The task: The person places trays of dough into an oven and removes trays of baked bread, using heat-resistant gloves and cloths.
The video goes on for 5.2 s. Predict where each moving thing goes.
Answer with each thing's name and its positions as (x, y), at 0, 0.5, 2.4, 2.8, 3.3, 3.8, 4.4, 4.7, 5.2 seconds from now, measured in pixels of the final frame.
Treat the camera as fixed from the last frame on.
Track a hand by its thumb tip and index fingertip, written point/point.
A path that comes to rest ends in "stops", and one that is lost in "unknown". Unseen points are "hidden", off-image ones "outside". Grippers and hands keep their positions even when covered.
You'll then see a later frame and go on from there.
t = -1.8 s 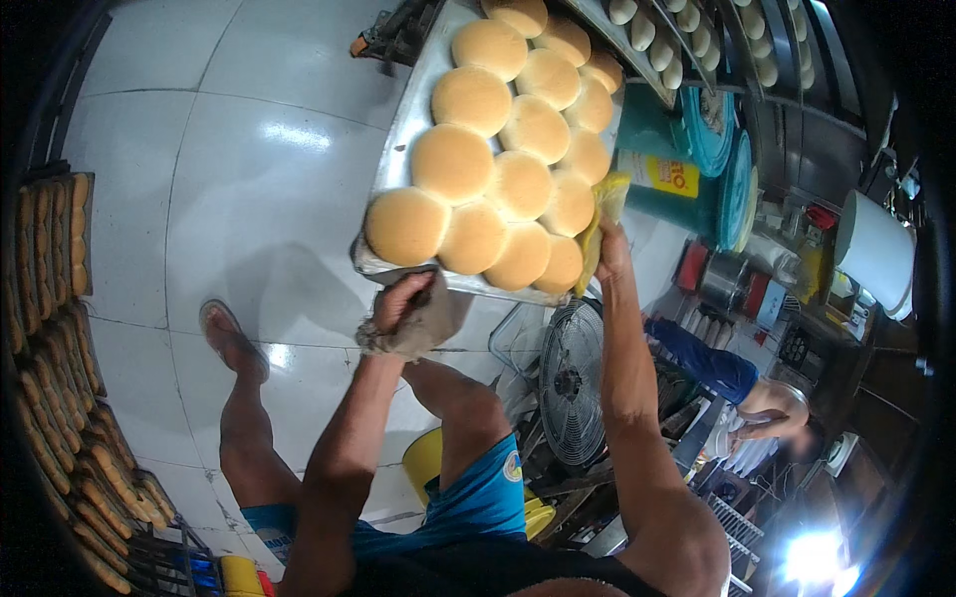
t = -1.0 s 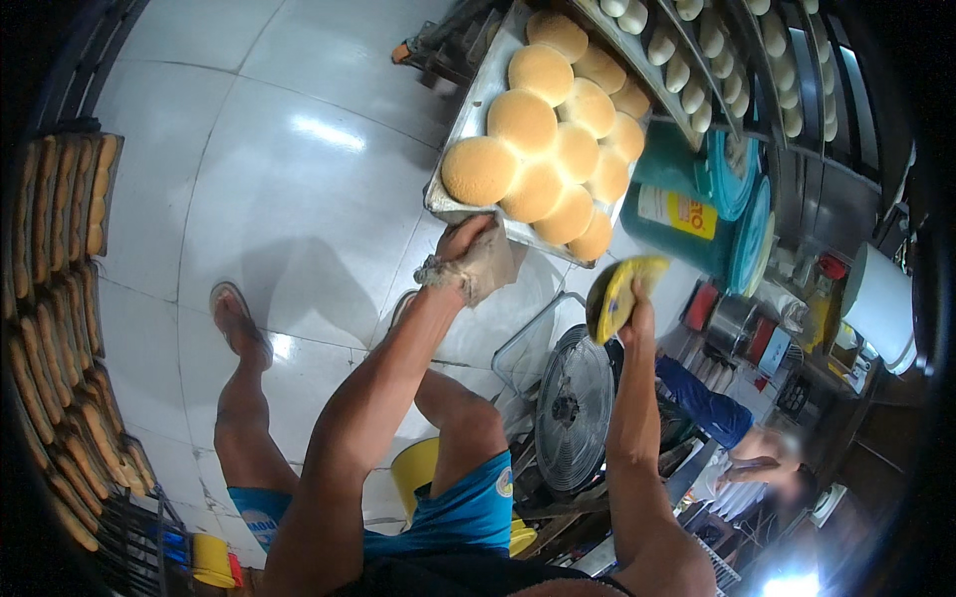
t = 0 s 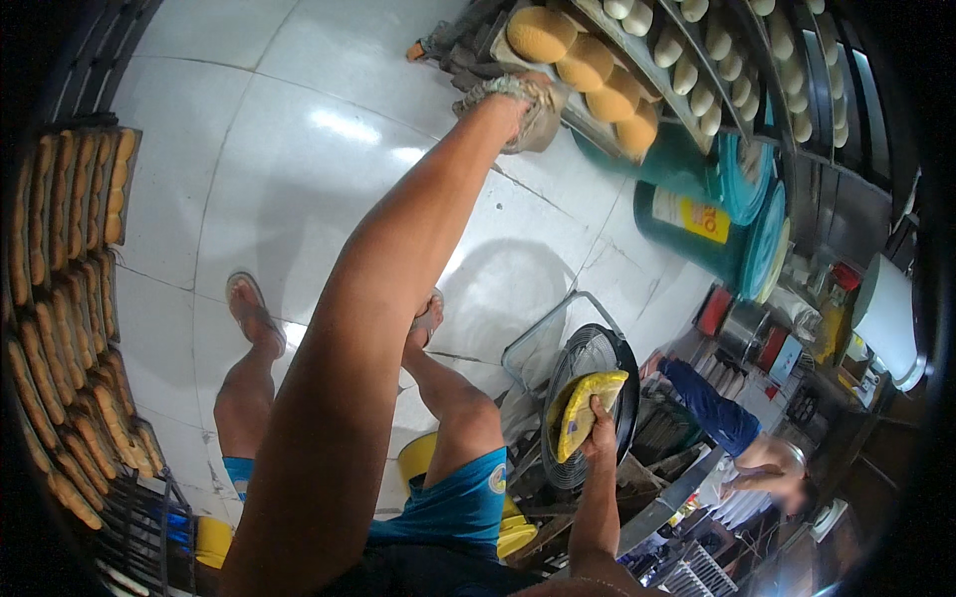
metal tray of baked buns: (586, 78) (592, 65) (616, 63) stops
round yellow pot holder: (586, 412) (566, 429) hidden hidden hidden hidden hidden hidden hidden
left hand: (549, 81)/(554, 101) (545, 58)/(551, 73) unknown
right hand: (597, 398)/(586, 395) (575, 417)/(566, 413) unknown

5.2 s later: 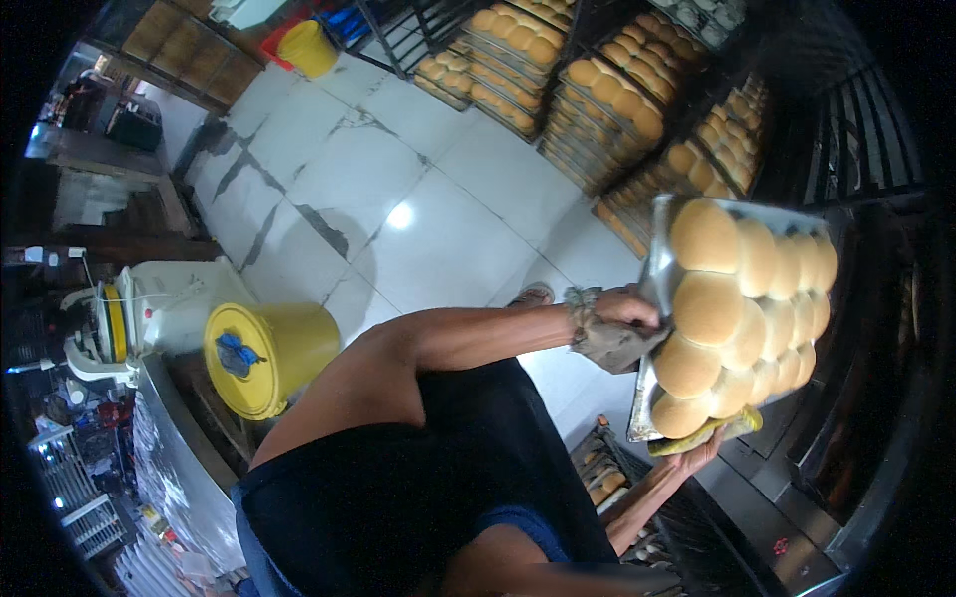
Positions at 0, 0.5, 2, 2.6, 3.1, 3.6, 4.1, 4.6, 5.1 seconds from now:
metal tray of baked buns: (739, 313) (455, 180) (410, 77) (438, 49) (447, 69) stops
round yellow pot holder: (707, 433) (533, 269) (443, 92) (478, 148) (459, 241) (526, 223) (823, 387) (826, 395) (825, 399)
left hand: (653, 326)/(654, 332) (391, 227)/(402, 231) (379, 101)/(389, 101) (425, 74)/(427, 73) (399, 108)/(411, 111) (568, 131)/(591, 124) (801, 257)/(815, 259) (873, 305)/(876, 293) (878, 281)/(880, 280)
right hand: (726, 424)/(718, 402) (533, 251)/(530, 243) (442, 84)/(445, 88) (481, 139)/(486, 146) (462, 224)/(475, 233) (550, 211)/(562, 210) (820, 393)/(833, 399) (831, 398)/(831, 406) (825, 397)/(829, 409)

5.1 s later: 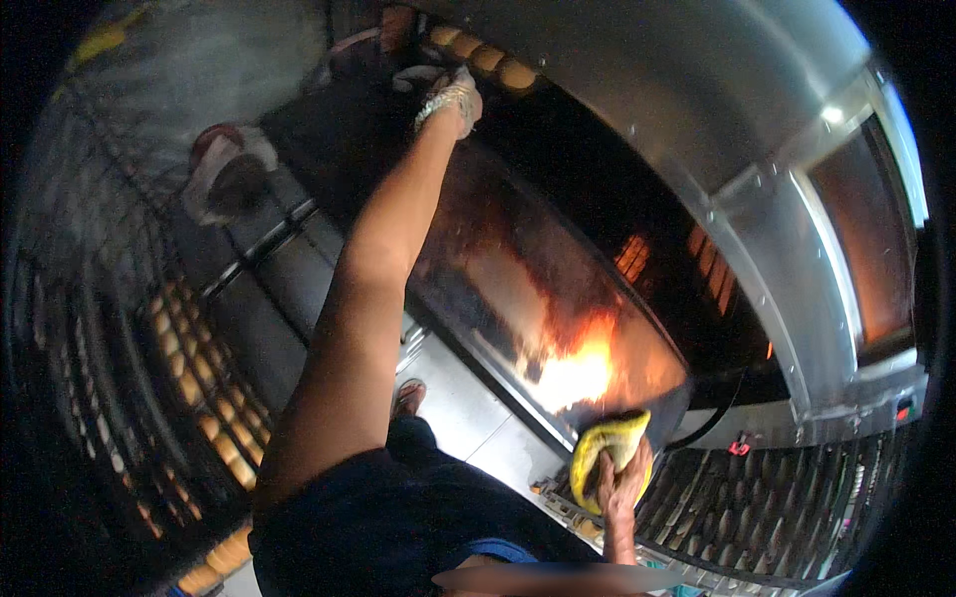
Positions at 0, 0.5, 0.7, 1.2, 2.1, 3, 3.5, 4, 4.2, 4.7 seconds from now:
metal tray of baked buns: (481, 57) (490, 73) (490, 78) (493, 109) (475, 544) outside outside outside outside outside
round yellow pot holder: (609, 460) (606, 430) (604, 445) (825, 412) (725, 568) outside outside outside outside (244, 590)
left hand: (454, 124)/(454, 111) (465, 96)/(464, 82) (480, 96)/(477, 83) (486, 155)/(473, 136) (384, 570)/(415, 551) outside outside outside outside outside
right hand: (606, 460)/(631, 439) (606, 446)/(626, 434) (599, 456)/(619, 445) (817, 416)/(837, 398) (753, 548)/(747, 522) outside outside outside outside (240, 585)/(240, 581)

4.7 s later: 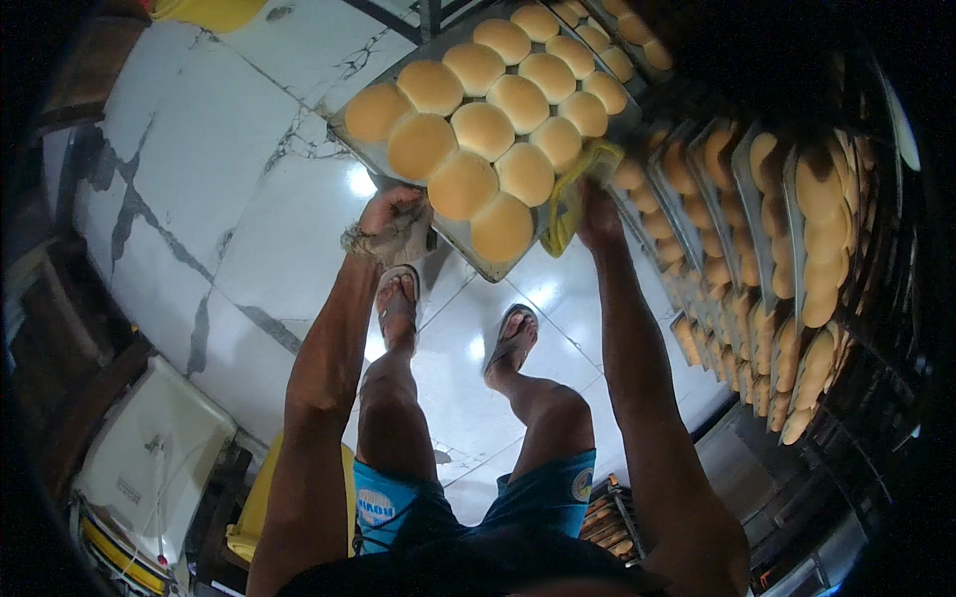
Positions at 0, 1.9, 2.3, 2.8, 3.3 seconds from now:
metal tray of baked buns: (488, 131) (554, 81) stops
round yellow pot holder: (577, 196) (652, 535) (659, 559) (779, 555) (832, 491)
left hand: (407, 191)/(425, 194) (509, 535)/(532, 490) (664, 553)/(697, 543) (728, 539)/(744, 521) (742, 535)/(757, 519)
right hand: (580, 180)/(570, 170) (638, 523)/(642, 506) (658, 545)/(660, 532) (774, 550)/(778, 548) (808, 504)/(813, 498)

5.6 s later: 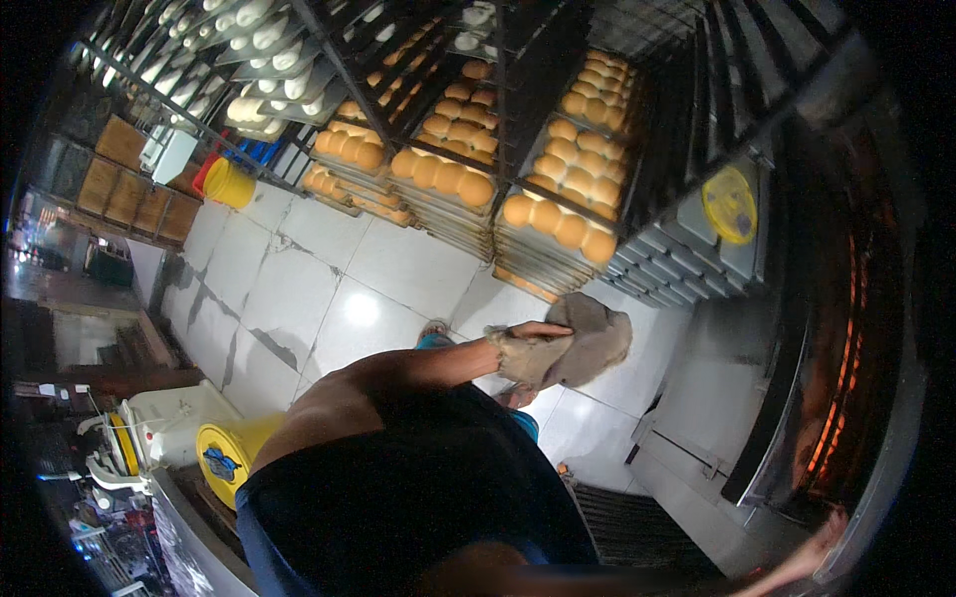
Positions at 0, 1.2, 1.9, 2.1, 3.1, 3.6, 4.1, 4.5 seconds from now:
metal tray of star-cut dough: (478, 25) (478, 25) (453, 34) (433, 51) (400, 79) (338, 166) (513, 219) (734, 184)
left hand: (558, 333)/(575, 346) (289, 258)/(310, 261) (287, 241)/(303, 245) (288, 231)/(310, 238) (356, 153)/(366, 149) (316, 259)/(328, 255) (386, 345)/(392, 319) (584, 202)/(595, 208)

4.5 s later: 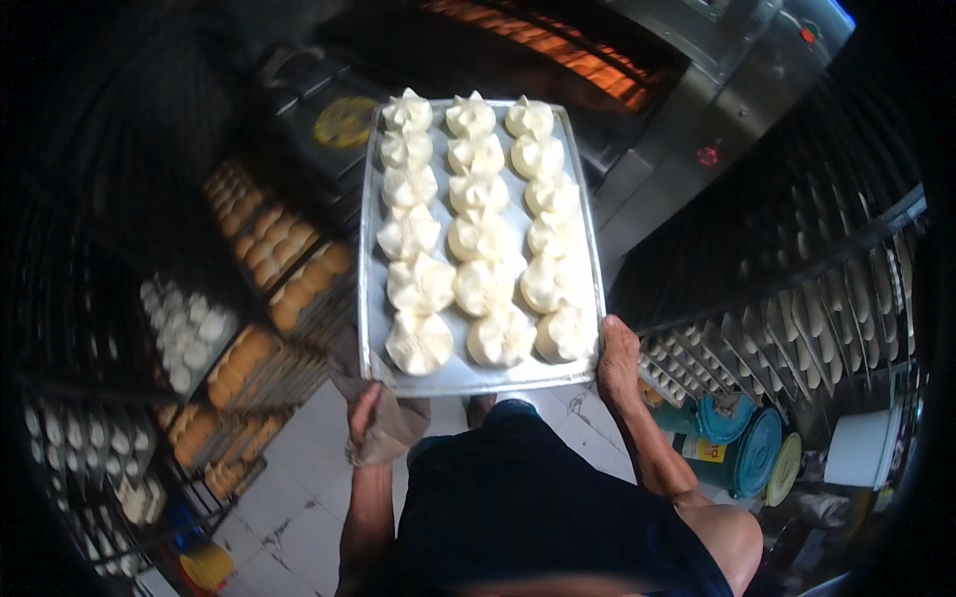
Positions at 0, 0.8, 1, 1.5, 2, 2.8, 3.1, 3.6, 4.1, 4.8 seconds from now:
metal tray of star-cut dough: (478, 239) (574, 36) (585, 37) (607, 33) (597, 20) stops
metal tray of star-cut dough: (187, 328) (187, 328) (187, 328) (187, 328) (187, 328) (187, 328) (185, 335) (233, 392) (286, 429) (755, 510)
left hand: (367, 390)/(381, 382) (496, 77)/(492, 79) (524, 67)/(522, 68) (579, 56)/(573, 58) (517, 119)/(516, 105) (306, 464)/(284, 454) (246, 443)/(224, 434) (306, 476)/(288, 464) (368, 536)/(355, 534) (606, 440)/(591, 394)
right hand: (608, 319)/(599, 341) (617, 117)/(605, 112) (605, 103)/(605, 116) (607, 112)/(624, 123) (546, 187)/(530, 167) (271, 295)/(271, 299) (278, 310)/(280, 306) (339, 340)/(344, 356) (419, 387)/(437, 405) (750, 429)/(738, 420)

